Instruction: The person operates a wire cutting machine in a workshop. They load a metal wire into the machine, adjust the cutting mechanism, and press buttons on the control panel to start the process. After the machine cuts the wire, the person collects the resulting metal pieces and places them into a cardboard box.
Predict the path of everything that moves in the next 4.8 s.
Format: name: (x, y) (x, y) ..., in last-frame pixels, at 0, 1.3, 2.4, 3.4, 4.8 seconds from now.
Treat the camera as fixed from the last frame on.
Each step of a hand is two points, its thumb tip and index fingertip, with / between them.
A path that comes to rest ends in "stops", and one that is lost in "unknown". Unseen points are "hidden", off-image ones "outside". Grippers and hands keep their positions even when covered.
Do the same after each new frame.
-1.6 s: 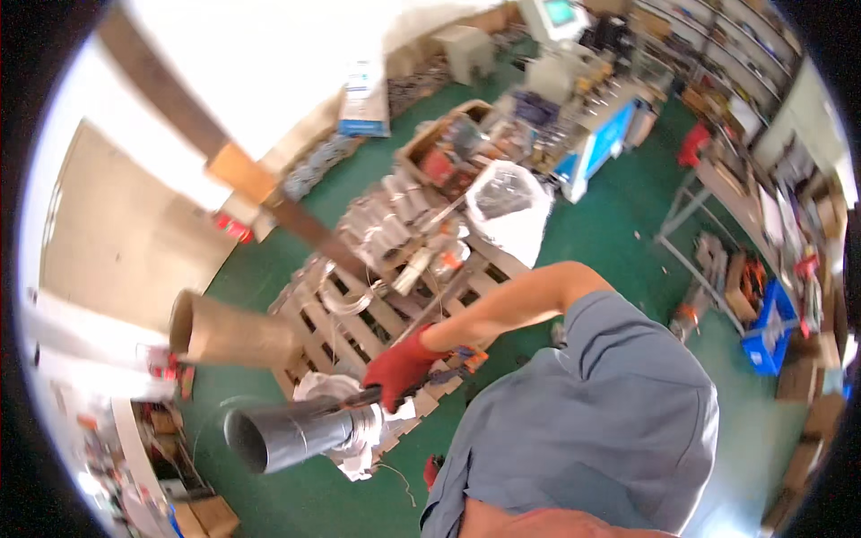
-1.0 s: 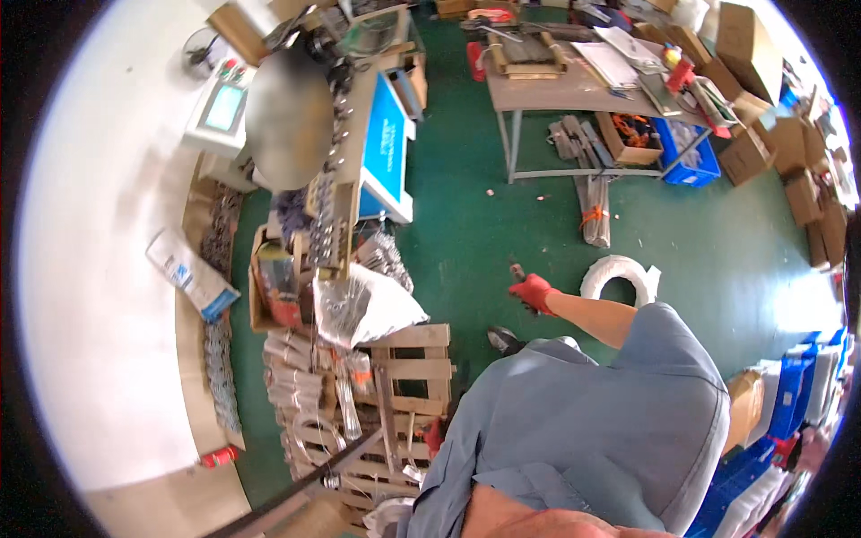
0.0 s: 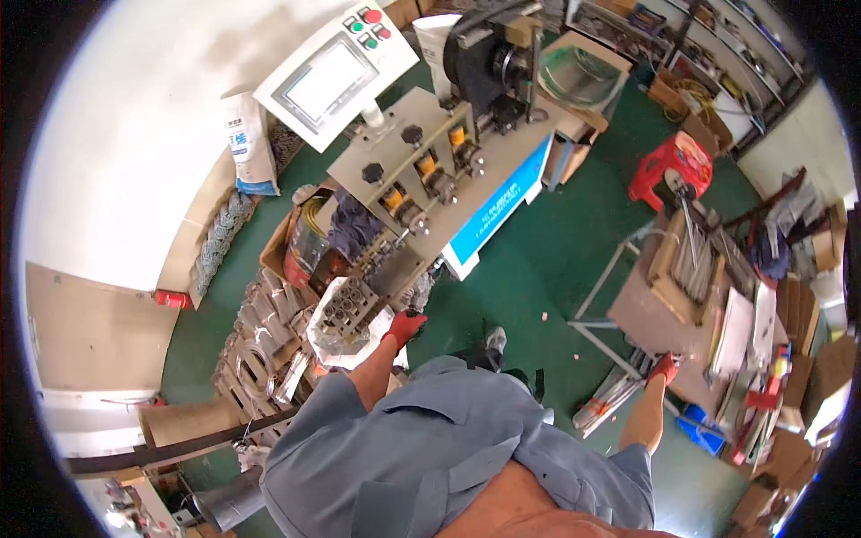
left hand: (424, 316)/(422, 318) (485, 330)/(486, 334) (460, 329)/(463, 333) (447, 277)/(447, 281) (448, 333)/(449, 336)
right hand: (666, 348)/(661, 357) (377, 96)/(356, 73) (386, 85)/(379, 53) (586, 243)/(589, 240) (447, 99)/(439, 78)

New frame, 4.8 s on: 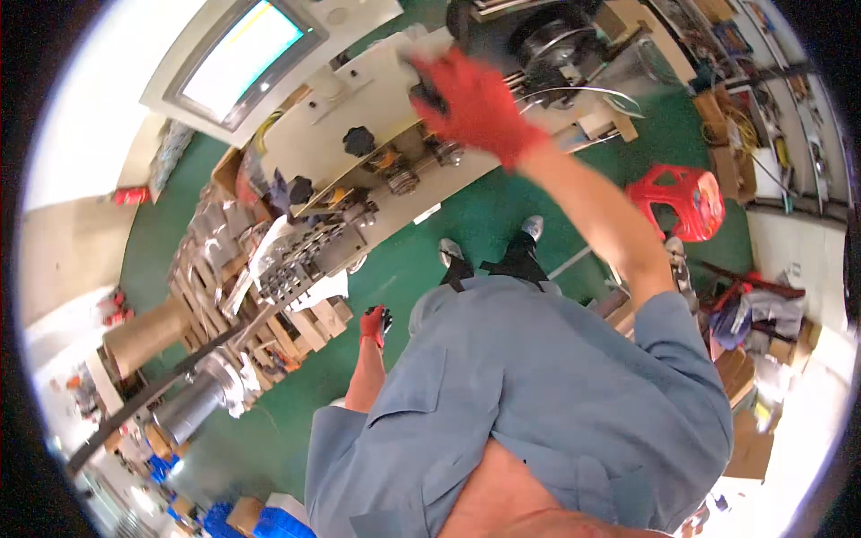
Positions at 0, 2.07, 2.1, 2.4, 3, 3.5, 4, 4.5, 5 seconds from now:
left hand: (380, 305)/(381, 308) (432, 280)/(431, 286) (440, 281)/(439, 286) (474, 318)/(470, 320) (473, 257)/(472, 259) (480, 251)/(477, 253) (489, 245)/(488, 247) (500, 265)/(500, 269) (457, 278)/(459, 282)
right hand: (416, 100)/(414, 59) (642, 91)/(635, 74) (631, 95)/(622, 76) (578, 99)/(570, 89) (592, 88)/(586, 84) (611, 86)/(602, 70) (614, 89)/(603, 78) (620, 75)/(612, 63) (647, 72)/(644, 57)

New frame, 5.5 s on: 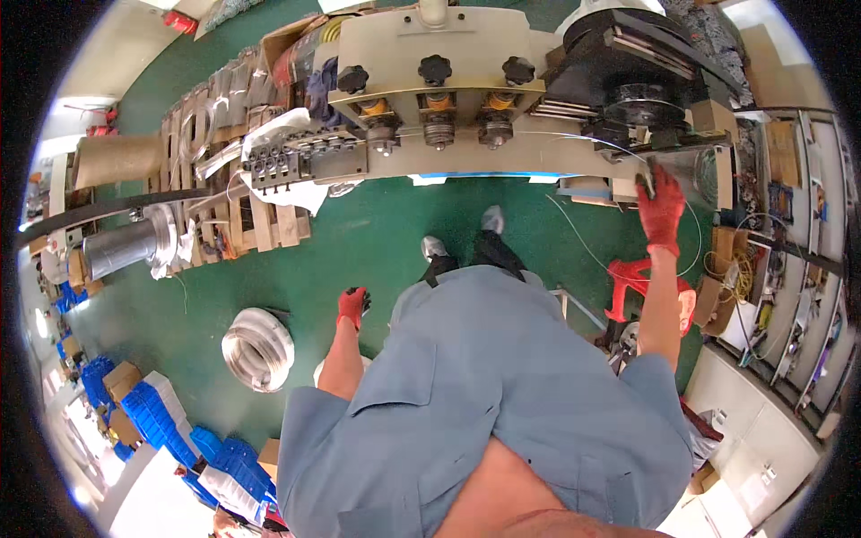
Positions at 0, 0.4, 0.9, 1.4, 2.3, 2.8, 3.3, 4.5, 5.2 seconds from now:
left hand: (364, 287)/(366, 290) (350, 240)/(355, 240) (303, 220)/(310, 220) (237, 176)/(251, 172) (241, 182)/(244, 178) (343, 93)/(337, 58) (369, 102)/(381, 61) (329, 78)/(323, 59) (304, 133)/(302, 121)
right hand: (641, 181)/(655, 161) (566, 205)/(568, 188) (533, 205)/(538, 188) (457, 246)/(471, 232) (525, 80)/(552, 75) (512, 72)/(534, 72) (510, 137)/(509, 119) (436, 66)/(457, 53) (440, 97)/(443, 72)

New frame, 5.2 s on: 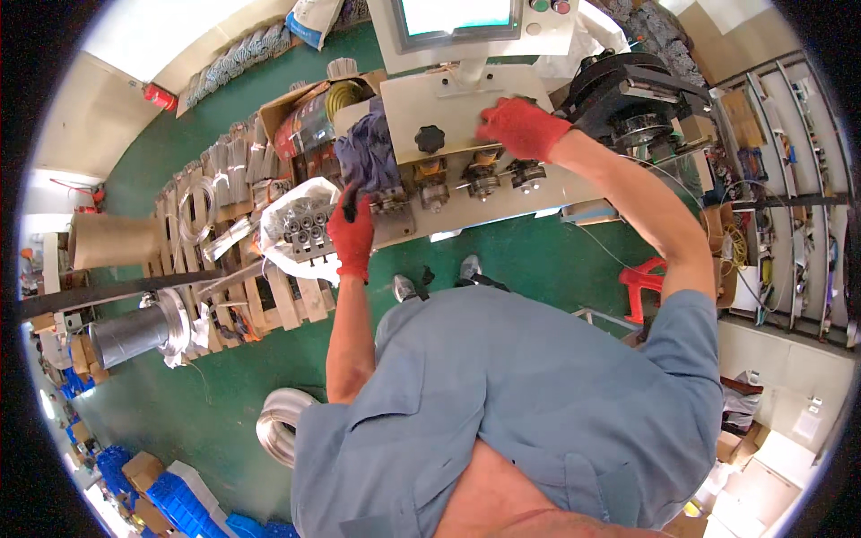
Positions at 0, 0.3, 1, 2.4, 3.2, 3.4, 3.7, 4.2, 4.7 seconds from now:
long thin metal wire: (679, 184) (679, 184) (679, 184) (675, 214) (689, 220) (705, 233) (713, 237) (711, 237) (712, 228)
left hand: (369, 196)/(361, 185) (326, 236)/(323, 231) (353, 254)/(350, 246) (500, 275)/(490, 264) (511, 204)/(511, 203) (533, 184)/(545, 189) (538, 176)/(550, 179) (597, 224)/(601, 227) (534, 267)/(510, 255)
right hand: (493, 151)/(488, 128) (497, 134)/(506, 119) (498, 122)/(495, 99) (590, 175)/(580, 171) (698, 247)/(701, 234) (719, 259)/(723, 254) (732, 273)/(734, 272) (751, 296)/(753, 296) (765, 293)/(761, 292)

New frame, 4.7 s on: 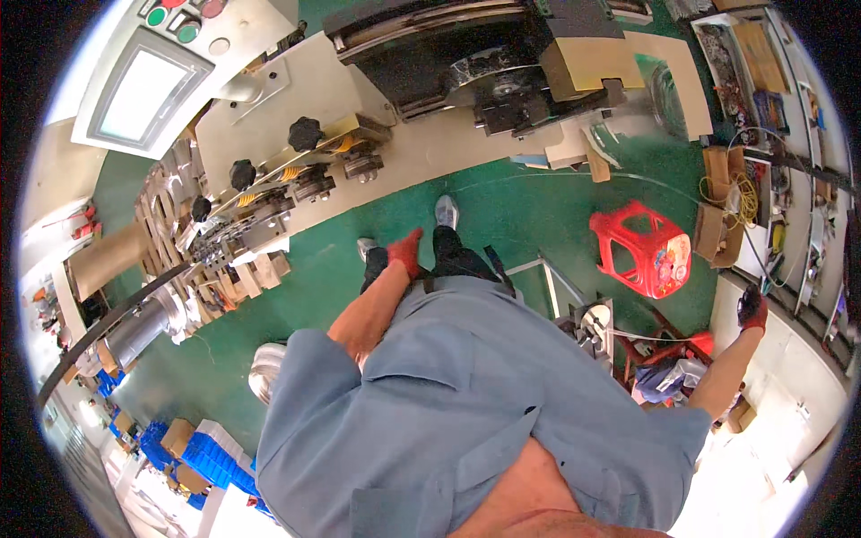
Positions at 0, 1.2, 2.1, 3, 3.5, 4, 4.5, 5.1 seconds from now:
long thin metal wire: (686, 195) (558, 282) (356, 290) (235, 377) (227, 355) (214, 322) (175, 316) (170, 291)
left hand: (424, 242)/(402, 227) (271, 321)/(272, 317) (242, 312)/(222, 317) (196, 428)/(189, 419) (254, 347)/(240, 329) (208, 347)/(204, 336) (181, 329)/(172, 314) (177, 295)/(175, 285)
right hand: (755, 288)/(750, 284) (655, 190)/(650, 192) (455, 260)/(457, 253) (316, 311)/(303, 297) (242, 334)/(243, 329) (243, 288)/(244, 283) (202, 294)/(199, 290) (197, 309)/(193, 299)

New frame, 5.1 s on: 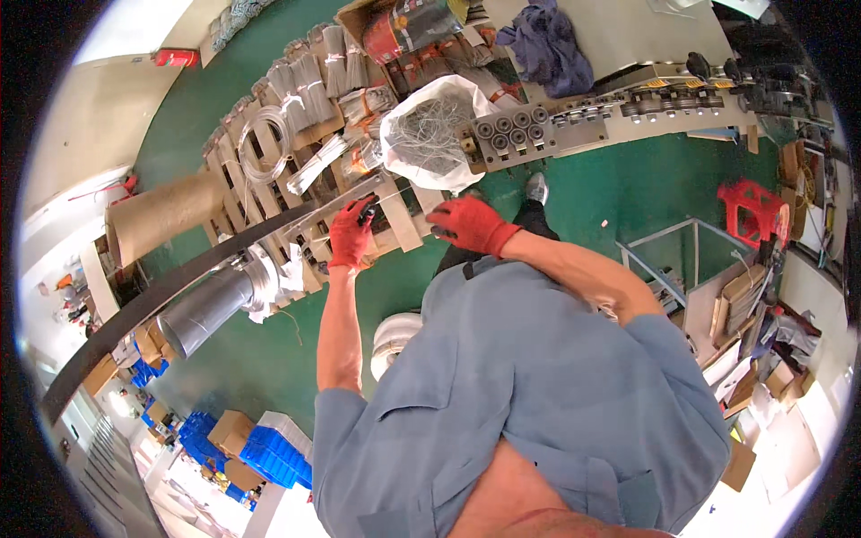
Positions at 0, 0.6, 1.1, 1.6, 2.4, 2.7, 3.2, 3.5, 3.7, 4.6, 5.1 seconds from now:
long thin metal wire: (401, 191) (398, 184) (404, 175) (414, 167) (417, 167) (419, 167) (428, 162) (439, 153) (429, 163) (446, 155) (448, 155)
left hand: (371, 214)/(371, 197) (361, 212)/(362, 195) (366, 203)/(366, 185) (381, 194)/(383, 178) (388, 190)/(389, 174) (389, 193)/(389, 176) (404, 179)/(411, 165) (425, 174)/(427, 158) (411, 187)/(412, 172) (430, 174)/(434, 158) (442, 170)/(442, 155)
right hand: (441, 227)/(433, 213) (439, 161)/(436, 159) (448, 157)/(445, 153) (452, 156)/(446, 152) (451, 155)/(446, 151) (452, 157)/(455, 152) (448, 157)/(451, 153) (444, 156)/(451, 151) (446, 155)/(452, 151) (545, 153)/(554, 142) (535, 157)/(552, 133)

